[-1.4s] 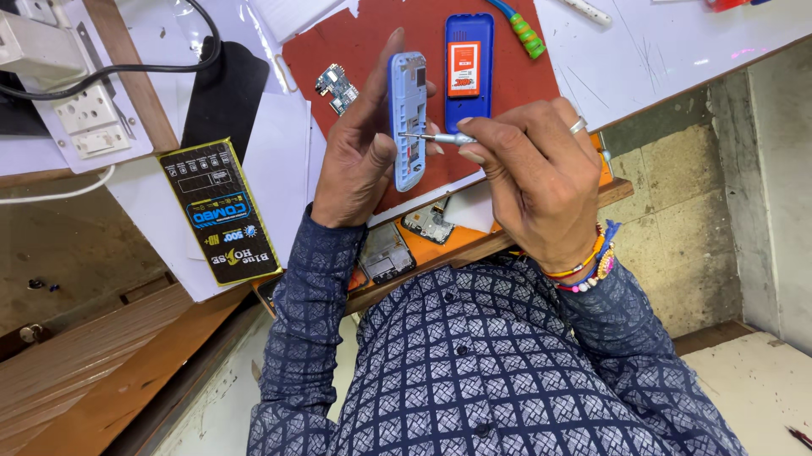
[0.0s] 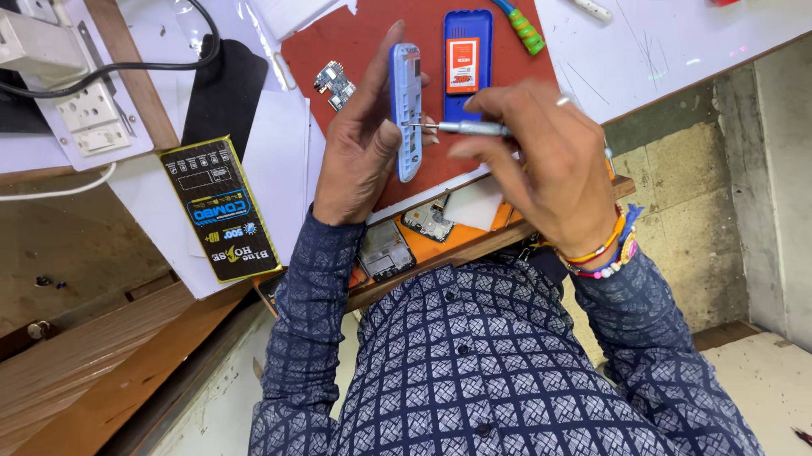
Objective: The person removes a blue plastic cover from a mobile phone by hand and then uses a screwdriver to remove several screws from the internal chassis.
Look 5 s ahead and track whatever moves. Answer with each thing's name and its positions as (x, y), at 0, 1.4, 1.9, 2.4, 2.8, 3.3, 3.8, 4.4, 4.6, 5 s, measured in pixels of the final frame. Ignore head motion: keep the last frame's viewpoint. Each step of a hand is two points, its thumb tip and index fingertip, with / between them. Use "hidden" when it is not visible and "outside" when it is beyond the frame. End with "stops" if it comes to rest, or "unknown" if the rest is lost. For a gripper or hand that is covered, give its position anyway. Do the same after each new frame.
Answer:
light blue phone chassis with screen and circuit board: (407, 111) (467, 82) (473, 89) (441, 73) (351, 73) (357, 78) (362, 81) (363, 74) stops
dark blue front cover with keypad: (393, 101) (467, 82) (474, 88) (432, 71) hidden hidden hidden (348, 69) stops
silver precision screwdriver with orange cap: (476, 128) (540, 124) (546, 123) (554, 116) (477, 149) (433, 155) (441, 153) (458, 141) (456, 136) (458, 125)
left hand: (394, 140)/(392, 48) (491, 107)/(454, 26) (493, 119)/(471, 33) (424, 76)/(412, 15) (301, 65)/(361, 44) (318, 75)/(367, 58) (331, 85)/(350, 37) (348, 90)/(327, 26) (353, 94)/(324, 25) (351, 83)/(323, 20)
right hand: (465, 138)/(481, 109) (527, 117)/(528, 107) (533, 117)/(535, 108) (545, 110)/(548, 107) (474, 155)/(468, 140) (432, 165)/(409, 144) (418, 159)/(434, 143) (445, 152)/(444, 110) (449, 149)/(446, 108) (444, 136)/(445, 96)

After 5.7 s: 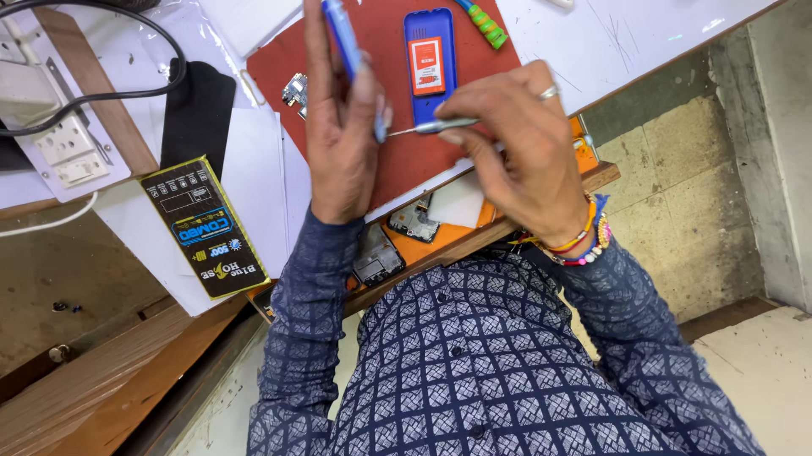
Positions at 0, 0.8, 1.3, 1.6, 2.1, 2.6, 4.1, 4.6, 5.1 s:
light blue phone chassis with screen and circuit board: (355, 66) (347, 59) (345, 61) (347, 62) (349, 61) (346, 60) (341, 64) (398, 53) (372, 55)
dark blue front cover with keypad: (348, 61) hidden hidden hidden hidden hidden hidden (389, 47) hidden
silver precision screwdriver with orange cap: (453, 123) (481, 117) (453, 123) (450, 122) (447, 123) (441, 119) (472, 103) (496, 121) (526, 79)
small red and white SIM card: hidden (355, 94) (351, 98) (355, 100) (354, 99) (352, 97) (351, 101) (368, 96) (385, 91)
left hand: (369, 76)/(305, 11) (307, 56)/(353, 28) (302, 61)/(350, 40) (310, 69)/(344, 32) (308, 65)/(351, 40) (307, 65)/(346, 32) (304, 63)/(349, 40) (394, 60)/outside (347, 67)/(343, 7)
right hand: (454, 127)/(448, 111) (486, 124)/(474, 110) (453, 134)/(426, 113) (448, 137)/(424, 112) (438, 132)/(421, 110) (426, 140)/(416, 113) (484, 122)/(446, 103) (494, 132)/(465, 106) (526, 88)/(529, 67)

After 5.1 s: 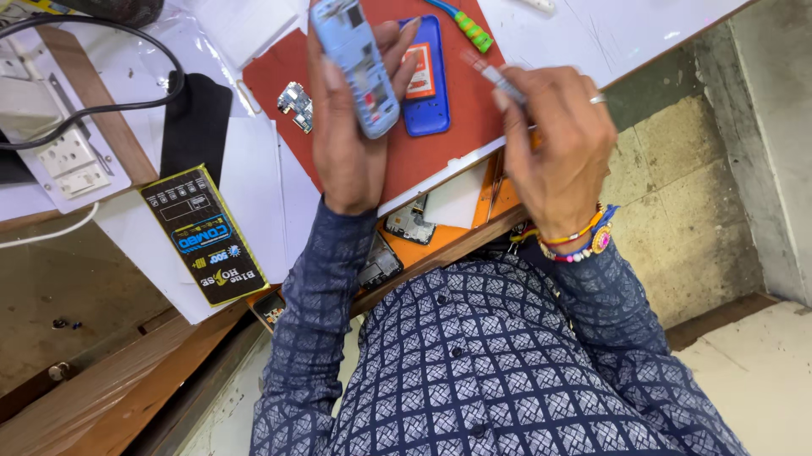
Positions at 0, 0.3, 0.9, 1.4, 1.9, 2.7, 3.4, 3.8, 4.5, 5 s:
light blue phone chassis with screen and circuit board: (357, 67) (315, 106) (358, 126) (354, 133) (348, 143) (345, 148) (346, 152) (345, 157) (352, 149) (352, 148)
silver precision screwdriver with orange cap: (506, 86) (509, 35) (489, 24) stops
small red and white SIM card: (370, 101) (331, 142) (348, 122) (364, 104) hidden hidden hidden hidden hidden hidden
left hand: (332, 79)/(327, 22) (280, 112)/(308, 63) (334, 126)/(366, 91) (341, 123)/(348, 100) (345, 128)/(356, 113) (345, 132)/(357, 118) (348, 132)/(356, 121) (348, 138)/(354, 131) (349, 134)/(358, 116) (352, 140)/(352, 104)
right hand: (506, 95)/(508, 75) (521, 50)/(515, 24) (361, 151)/(375, 81) (375, 176)/(391, 128) (373, 187)/(390, 157) (370, 191)/(389, 163) (368, 196)/(388, 177) (369, 200)/(387, 181) (374, 193)/(391, 173) (375, 190)/(394, 173)

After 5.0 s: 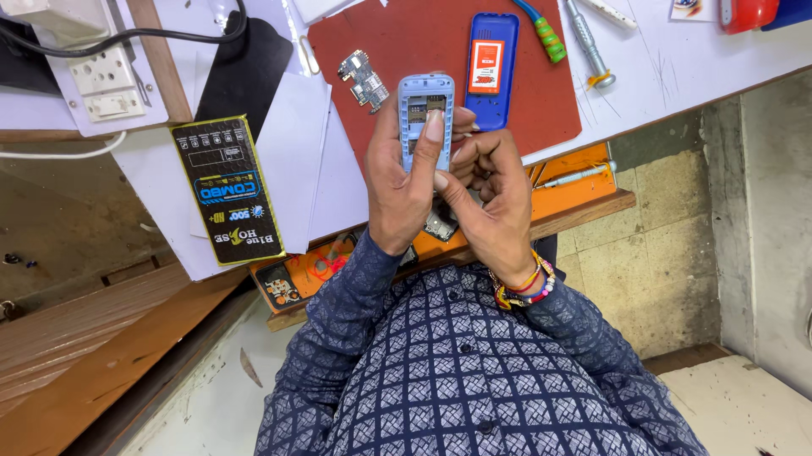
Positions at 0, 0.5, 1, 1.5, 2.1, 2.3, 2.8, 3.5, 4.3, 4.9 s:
light blue phone chassis with screen and circuit board: (426, 128) (436, 117) (387, 116) (388, 115) (391, 113) (390, 113) (390, 115) (397, 114) (420, 123) (453, 139)
dark blue front cover with keypad: hidden hidden hidden hidden (386, 114) (385, 114) (385, 115) (392, 116) (410, 123) (442, 144)
small red and white SIM card: hidden hidden (495, 73) (489, 55) stops
left hand: (435, 119)/(436, 85) (438, 129)/(434, 74) (356, 107)/(360, 46) (349, 104)/(374, 50) (402, 100)/(373, 46) (400, 101)/(372, 47) (405, 106)/(373, 54) (400, 149)/(377, 61) (432, 169)/(406, 75) (415, 144)/(455, 95)
right hand: (437, 175)/(460, 162) (499, 135)/(457, 115) (578, 92)/(509, 53) (464, 154)/(470, 115) (426, 176)/(417, 135) (424, 174)/(417, 135) (419, 171)/(412, 132) (412, 148)/(418, 129) (424, 112)/(424, 94) (464, 145)/(459, 112)

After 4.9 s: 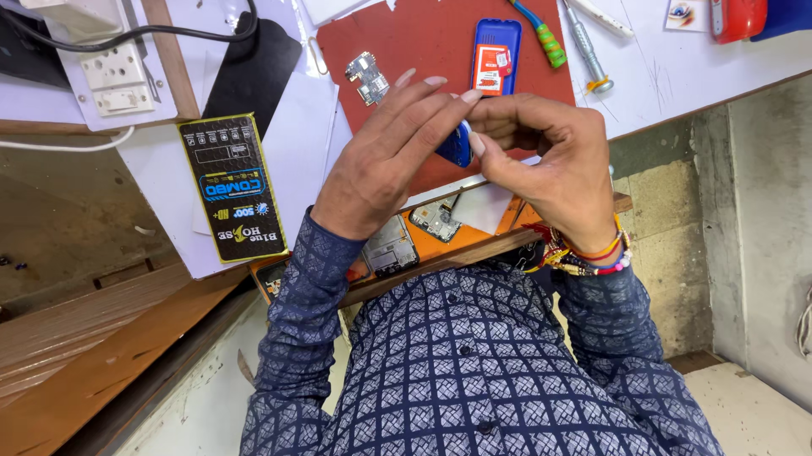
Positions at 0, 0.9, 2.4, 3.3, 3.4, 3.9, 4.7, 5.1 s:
light blue phone chassis with screen and circuit board: (464, 137) (429, 148) (422, 142) (436, 150) (443, 153) (452, 158) stops
dark blue front cover with keypad: (453, 142) (421, 151) (417, 146) (425, 154) (428, 163) (428, 170) (435, 153) (434, 161)
left hand: (426, 142)/(469, 93) (459, 199)/(396, 87) (454, 200)/(394, 89) (453, 221)/(405, 94) (450, 229)/(415, 100) (444, 240)/(425, 105) (452, 215)/(415, 90) (451, 177)/(431, 98)
right hand: (475, 143)/(471, 111) (453, 177)/(443, 148) (442, 164)/(440, 150) (431, 183)/(420, 106) (441, 185)/(427, 111) (450, 188)/(438, 122) (448, 193)/(448, 107) (450, 198)/(448, 123)

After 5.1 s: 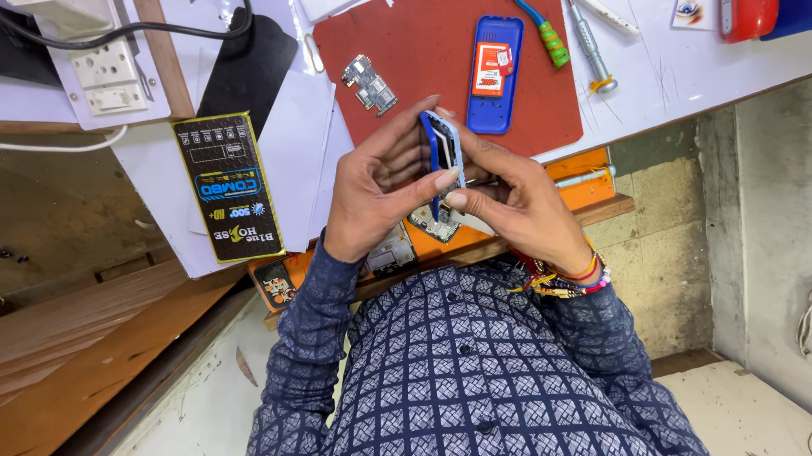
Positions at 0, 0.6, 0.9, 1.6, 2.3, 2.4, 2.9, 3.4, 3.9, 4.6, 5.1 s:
light blue phone chassis with screen and circuit board: (454, 162) (460, 147) (452, 153) (452, 134) (443, 133) (442, 131) (444, 137) (435, 129) (440, 127) (427, 131) (413, 149)
dark blue front cover with keypad: (433, 162) (348, 90) (312, 26) (306, 35) stops
left hand: (450, 180)/(430, 98) (324, 64)/(358, 36) (313, 12)/outside (429, 155)/(423, 116) (422, 161)/(421, 126) (420, 160)/(418, 125) (415, 155)/(425, 142) (405, 147)/(421, 140) (411, 148)/(426, 137) (434, 163)/(413, 101) (423, 184)/(405, 99)
right hand: (448, 201)/(447, 124) (469, 183)/(461, 113) (466, 192)/(466, 116) (467, 184)/(477, 106) (455, 154)/(477, 91) (455, 155)/(482, 83) (444, 168)/(448, 150) (450, 167)/(447, 144) (461, 157)/(450, 138) (450, 172)/(446, 143) (433, 192)/(428, 154)

